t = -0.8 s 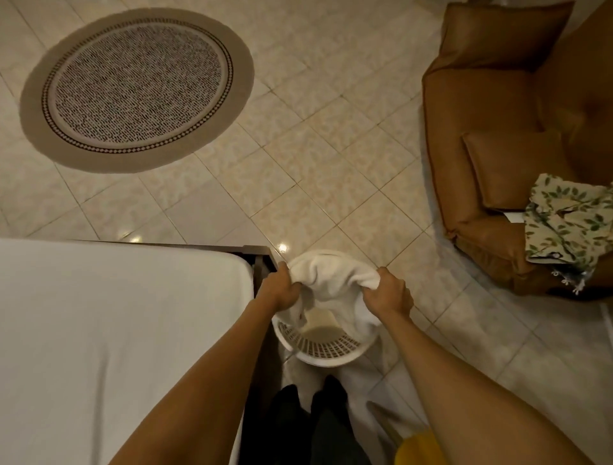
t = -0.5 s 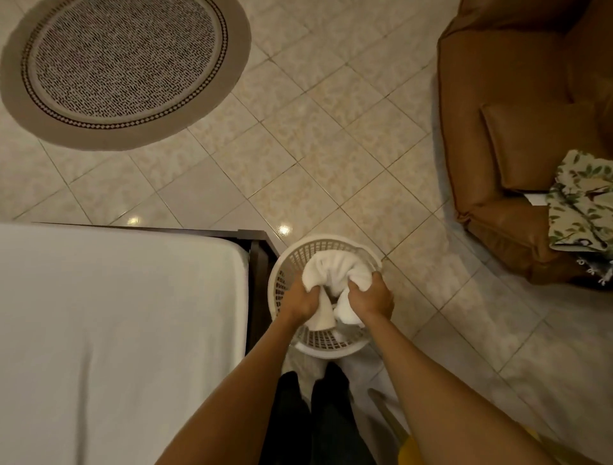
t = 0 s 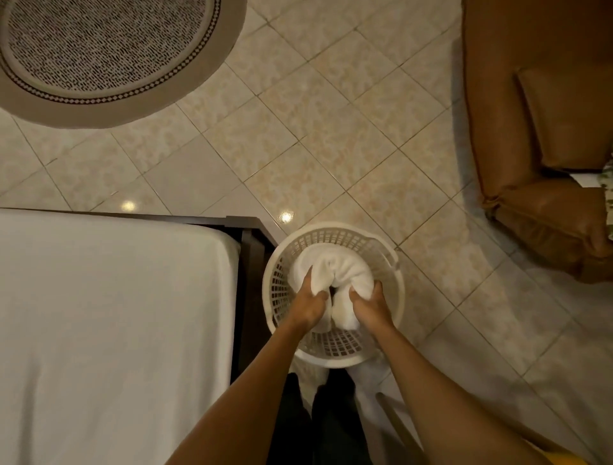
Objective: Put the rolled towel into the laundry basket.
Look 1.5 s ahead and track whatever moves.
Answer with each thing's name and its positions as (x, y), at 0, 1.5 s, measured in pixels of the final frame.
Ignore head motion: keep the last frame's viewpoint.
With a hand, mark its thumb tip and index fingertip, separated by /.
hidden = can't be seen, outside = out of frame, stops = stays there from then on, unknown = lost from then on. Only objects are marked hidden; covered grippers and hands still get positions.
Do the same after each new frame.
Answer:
white rolled towel: (335, 280) (326, 299)
left hand: (326, 290)/(325, 264) (328, 334)/(322, 311)
right hand: (350, 286)/(367, 279) (354, 313)/(353, 290)

